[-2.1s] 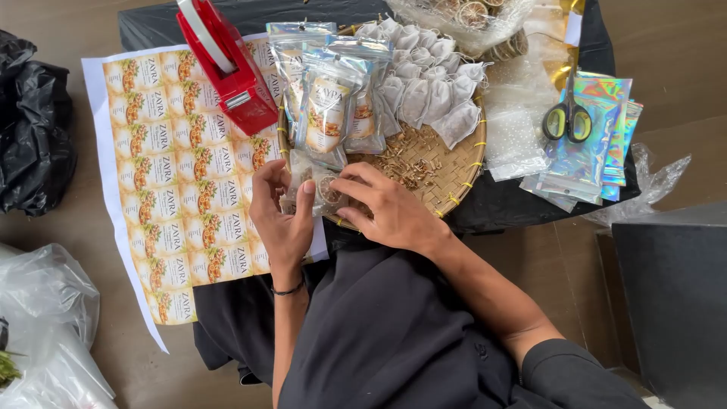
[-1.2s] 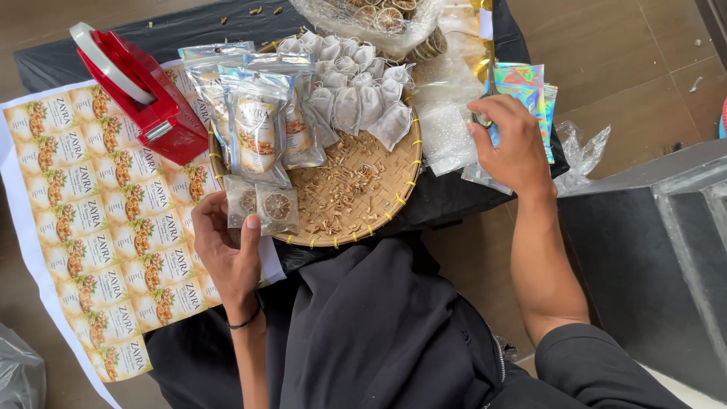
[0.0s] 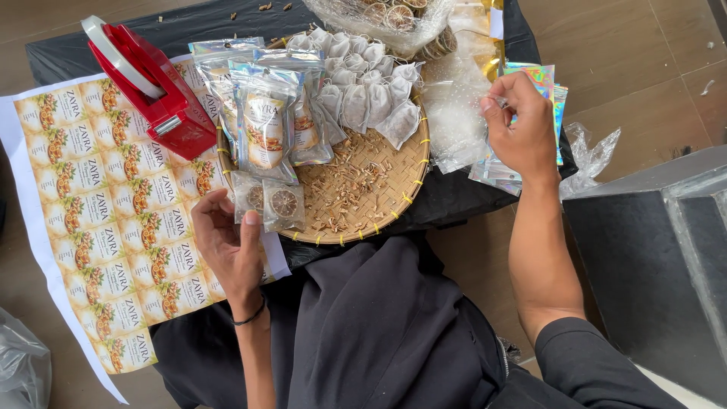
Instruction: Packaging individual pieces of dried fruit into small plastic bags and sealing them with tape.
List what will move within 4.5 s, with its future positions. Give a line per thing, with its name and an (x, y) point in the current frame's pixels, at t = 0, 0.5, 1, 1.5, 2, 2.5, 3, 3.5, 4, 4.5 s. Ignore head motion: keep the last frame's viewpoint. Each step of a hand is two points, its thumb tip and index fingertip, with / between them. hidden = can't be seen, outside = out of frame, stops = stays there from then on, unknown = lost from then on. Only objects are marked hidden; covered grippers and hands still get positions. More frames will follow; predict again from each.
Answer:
small clear dotted plastic bag: (463, 127) (369, 140) (338, 155) (328, 168) (321, 169) (325, 175) (329, 170) (330, 174) (332, 176) (336, 174)
small filled citrus packet: (284, 204) (264, 206) stops
left hand: (251, 212)/(226, 193) (346, 197)/(328, 180) (312, 170)/(324, 185) (300, 172)/(312, 183) (294, 172)/(305, 180) (306, 171)/(313, 183) (307, 175)/(322, 187) (310, 171)/(340, 167) (322, 175)/(339, 174) (332, 183)/(352, 166)
right hand: (487, 100)/(494, 101) (383, 139)/(410, 121) (349, 179)/(359, 153) (347, 173)/(350, 150) (332, 175)/(327, 156) (339, 169)/(338, 176) (337, 168)/(335, 173) (336, 175)/(336, 182) (336, 184)/(335, 182) (327, 190)/(334, 194)

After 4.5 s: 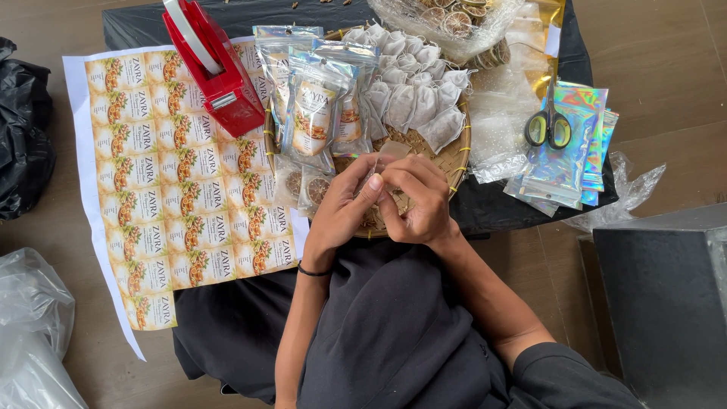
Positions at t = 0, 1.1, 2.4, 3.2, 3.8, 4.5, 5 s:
small clear dotted plastic bag: (384, 166) (382, 167) (362, 164) (372, 166) (375, 168) (368, 166) (368, 166)
white tea bag: (443, 128) (443, 128) (441, 127) (424, 153) (382, 158) (365, 178) (365, 177)
left hand: (380, 174)/(399, 161) (373, 166)/(402, 157) (340, 155)/(375, 151) (353, 157)/(384, 159) (357, 160)/(389, 157) (345, 155)/(389, 159) (348, 155)/(385, 158)
right hand: (374, 181)/(379, 186) (373, 186)/(368, 189) (445, 129)/(460, 100) (426, 154)/(449, 145) (391, 150)/(388, 142) (388, 167)/(382, 152) (394, 176)/(378, 147)

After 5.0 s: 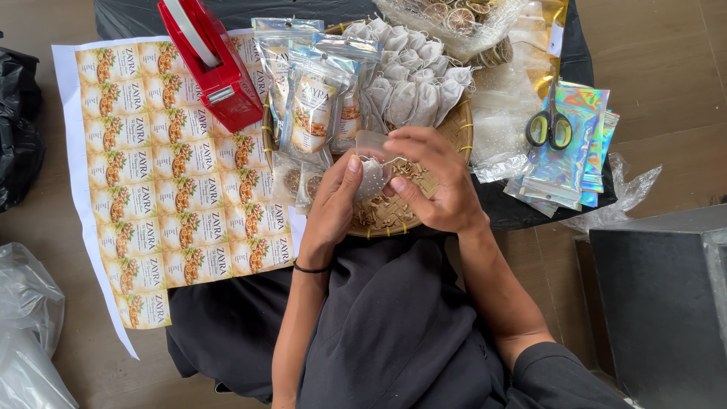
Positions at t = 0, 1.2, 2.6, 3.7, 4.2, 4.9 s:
left hand: (351, 154)/(389, 157) (358, 157)/(397, 153) (380, 171)/(396, 156) (389, 181)/(390, 156) stops
right hand: (398, 176)/(382, 146) (399, 176)/(377, 159) (389, 169)/(380, 167) outside (480, 16)/(464, 3) outside/(511, 3)

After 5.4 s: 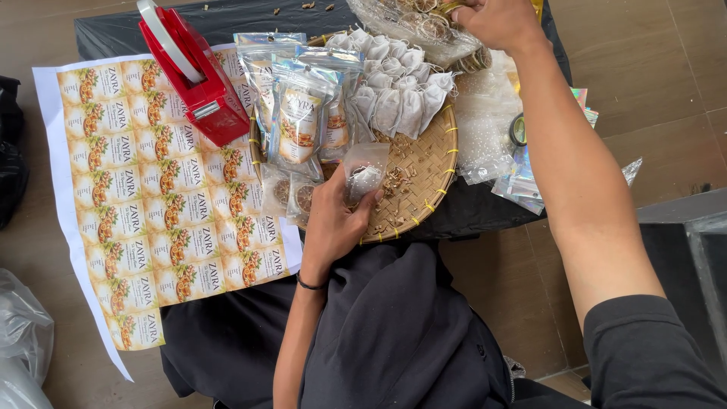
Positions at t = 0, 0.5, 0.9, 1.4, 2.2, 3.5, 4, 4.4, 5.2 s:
dried citrus slice: hidden hidden (454, 14) (456, 9) (391, 162) (383, 164) (386, 165) stops
right hand: (459, 14)/(461, 3) (457, 14)/(450, 10) (455, 27)/(454, 12) (454, 20)/(474, 0) (389, 160)/(396, 151) (387, 165)/(388, 163) (388, 165)/(389, 165) stops

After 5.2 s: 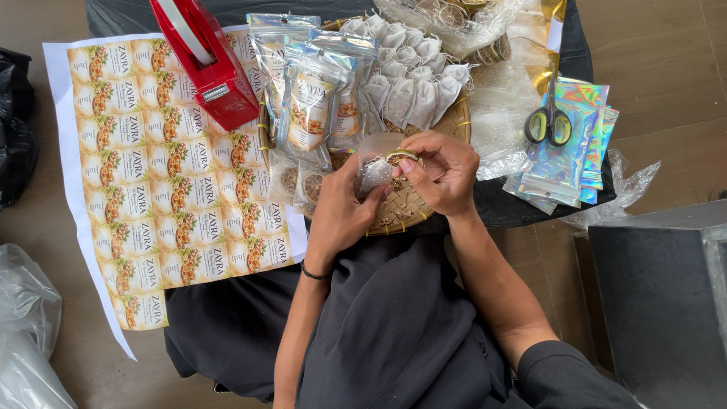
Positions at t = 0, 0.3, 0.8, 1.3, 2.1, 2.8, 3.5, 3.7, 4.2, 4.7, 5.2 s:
dried citrus slice: (403, 158) (407, 158) (407, 159) (404, 158) (404, 155) (403, 153) (400, 154) (399, 152) (394, 151) stops
right hand: (400, 159)/(407, 159) (405, 156)/(411, 158) (402, 158)/(408, 160) (400, 158)/(406, 156) (399, 158)/(408, 148) (400, 157)/(406, 154) (400, 155)/(400, 154) (401, 154)/(399, 153) (400, 155)/(400, 148) stops

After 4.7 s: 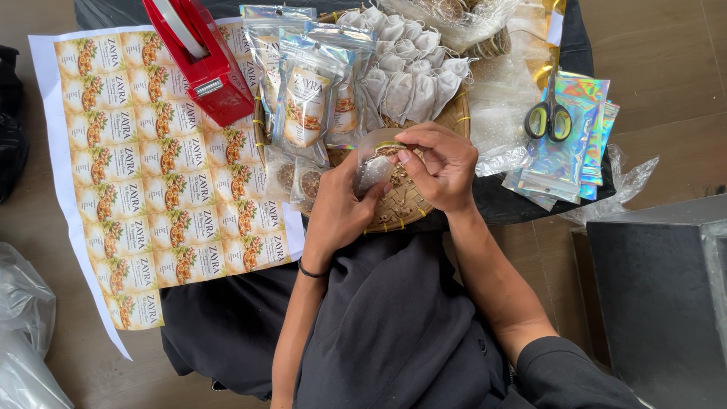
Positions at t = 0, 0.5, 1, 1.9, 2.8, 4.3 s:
dried citrus slice: (392, 148) (391, 142) (394, 146) (400, 144) (409, 147) (402, 139)
right hand: (396, 151)/(395, 142) (392, 153)/(400, 141) (395, 150)/(401, 146) (399, 147)/(404, 146) (411, 144)/(416, 150) (409, 143)/(409, 122)

